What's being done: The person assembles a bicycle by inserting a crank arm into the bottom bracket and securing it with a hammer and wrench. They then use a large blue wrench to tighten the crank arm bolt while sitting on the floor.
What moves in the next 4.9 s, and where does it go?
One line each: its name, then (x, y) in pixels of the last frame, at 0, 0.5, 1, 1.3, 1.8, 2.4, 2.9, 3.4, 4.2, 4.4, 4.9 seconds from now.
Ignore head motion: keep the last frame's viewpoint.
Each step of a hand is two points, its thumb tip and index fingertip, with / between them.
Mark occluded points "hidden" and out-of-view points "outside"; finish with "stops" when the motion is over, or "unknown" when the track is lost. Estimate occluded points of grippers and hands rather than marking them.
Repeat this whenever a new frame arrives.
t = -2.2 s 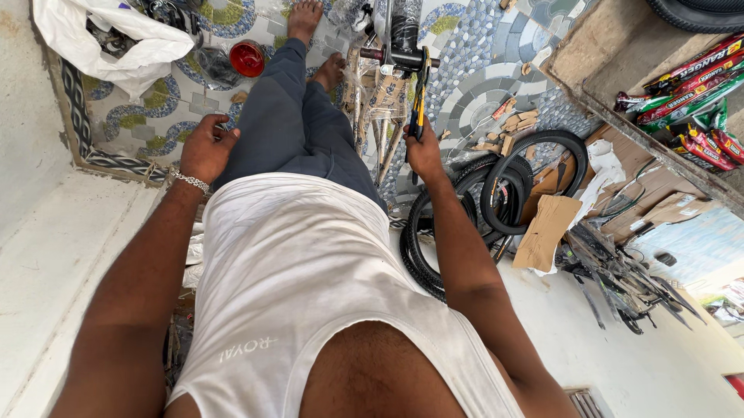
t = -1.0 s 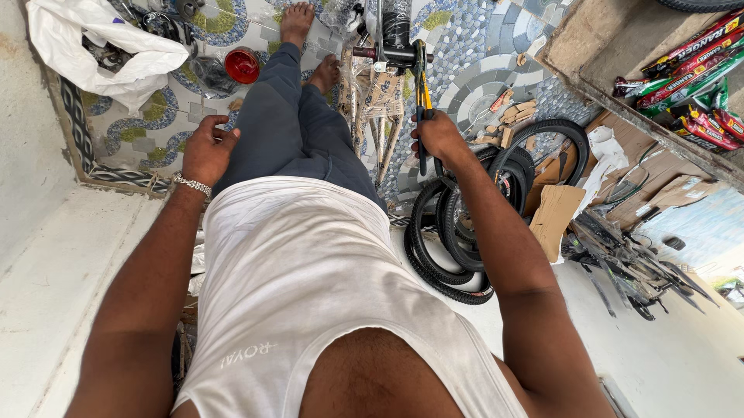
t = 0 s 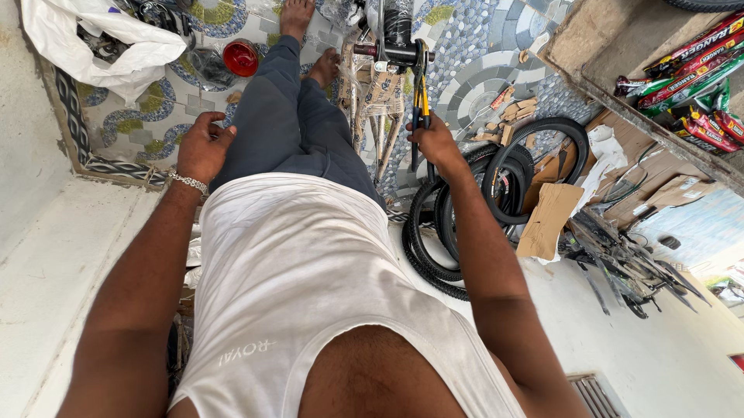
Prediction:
right hand: (416, 135)/(414, 120) (409, 134)/(407, 108) (405, 133)/(403, 111) (405, 133)/(402, 107) (413, 132)/(412, 119) (407, 128)/(404, 116) (411, 131)/(408, 110) (412, 130)/(412, 112) (408, 132)/(408, 114) (421, 120)/(418, 115) (409, 130)/(407, 108)

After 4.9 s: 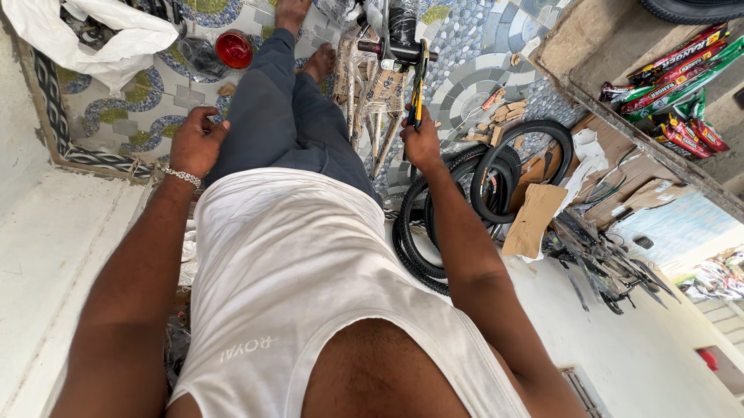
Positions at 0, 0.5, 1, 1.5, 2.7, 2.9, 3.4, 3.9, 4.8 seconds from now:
yellow pliers with dark blue handles: (416, 104) (416, 110) (419, 108) (420, 112) (399, 166) (419, 168) (454, 171) (451, 151) (459, 70)
left hand: (228, 126)/(215, 112) (228, 120)/(216, 107) (233, 122)/(219, 108) (361, 66)/(359, 43) (401, 175)/(418, 167) (421, 175)/(424, 161) (456, 187)/(474, 157) (446, 168)/(447, 141) (406, 88)/(377, 72)
right hand: (408, 130)/(407, 109) (408, 133)/(408, 114) (413, 129)/(408, 116) (413, 139)/(417, 115) (401, 200)/(393, 191) (444, 208)/(443, 196) (464, 173)/(475, 182) (464, 140)/(470, 124) (457, 89)/(518, 56)

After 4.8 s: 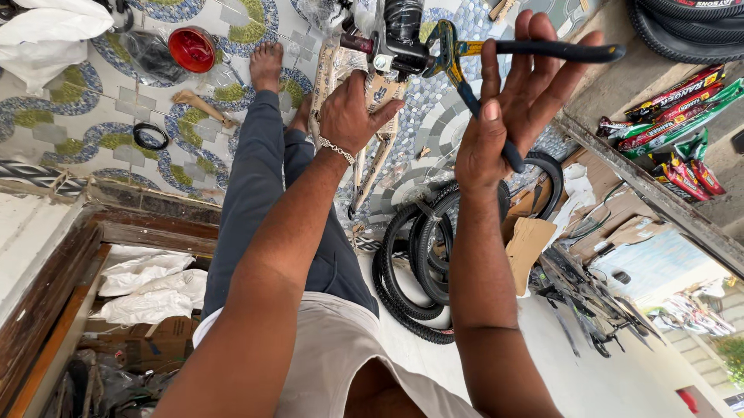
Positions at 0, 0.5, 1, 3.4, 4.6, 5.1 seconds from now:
yellow pliers with dark blue handles: (494, 75) (469, 93) (465, 82) (489, 29) hidden hidden
right hand: (492, 103)/(590, 59) (467, 127)/(537, 89) (476, 126)/(515, 82) (506, 18)/outside unknown

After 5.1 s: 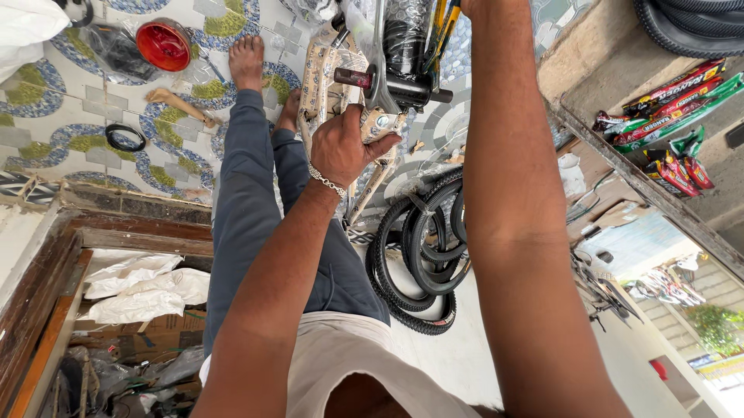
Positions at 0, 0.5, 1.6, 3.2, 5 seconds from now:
yellow pliers with dark blue handles: hidden (516, 70) (465, 161) (488, 118) hidden

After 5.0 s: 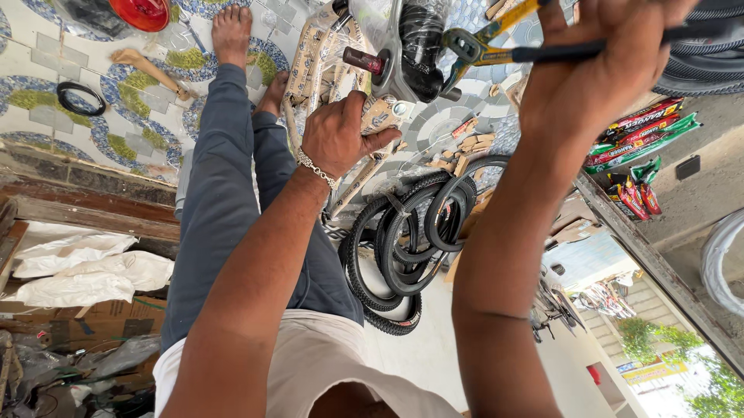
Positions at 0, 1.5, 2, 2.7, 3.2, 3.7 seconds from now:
yellow pliers with dark blue handles: hidden (509, 100) (507, 113) (504, 130) (493, 129) (501, 122)

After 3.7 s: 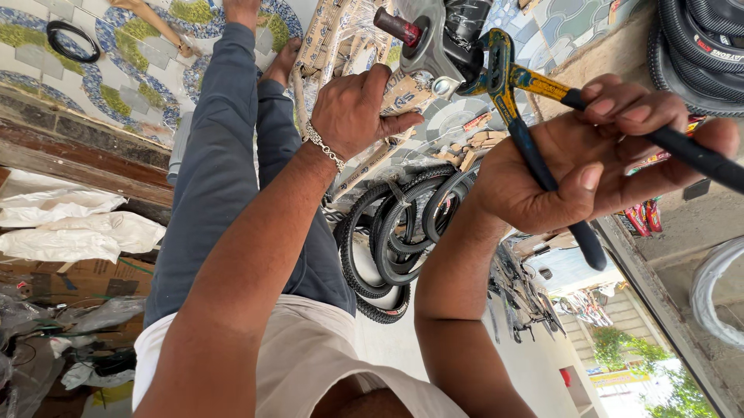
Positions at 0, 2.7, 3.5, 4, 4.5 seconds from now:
yellow pliers with dark blue handles: (558, 125) hidden hidden hidden (628, 113)

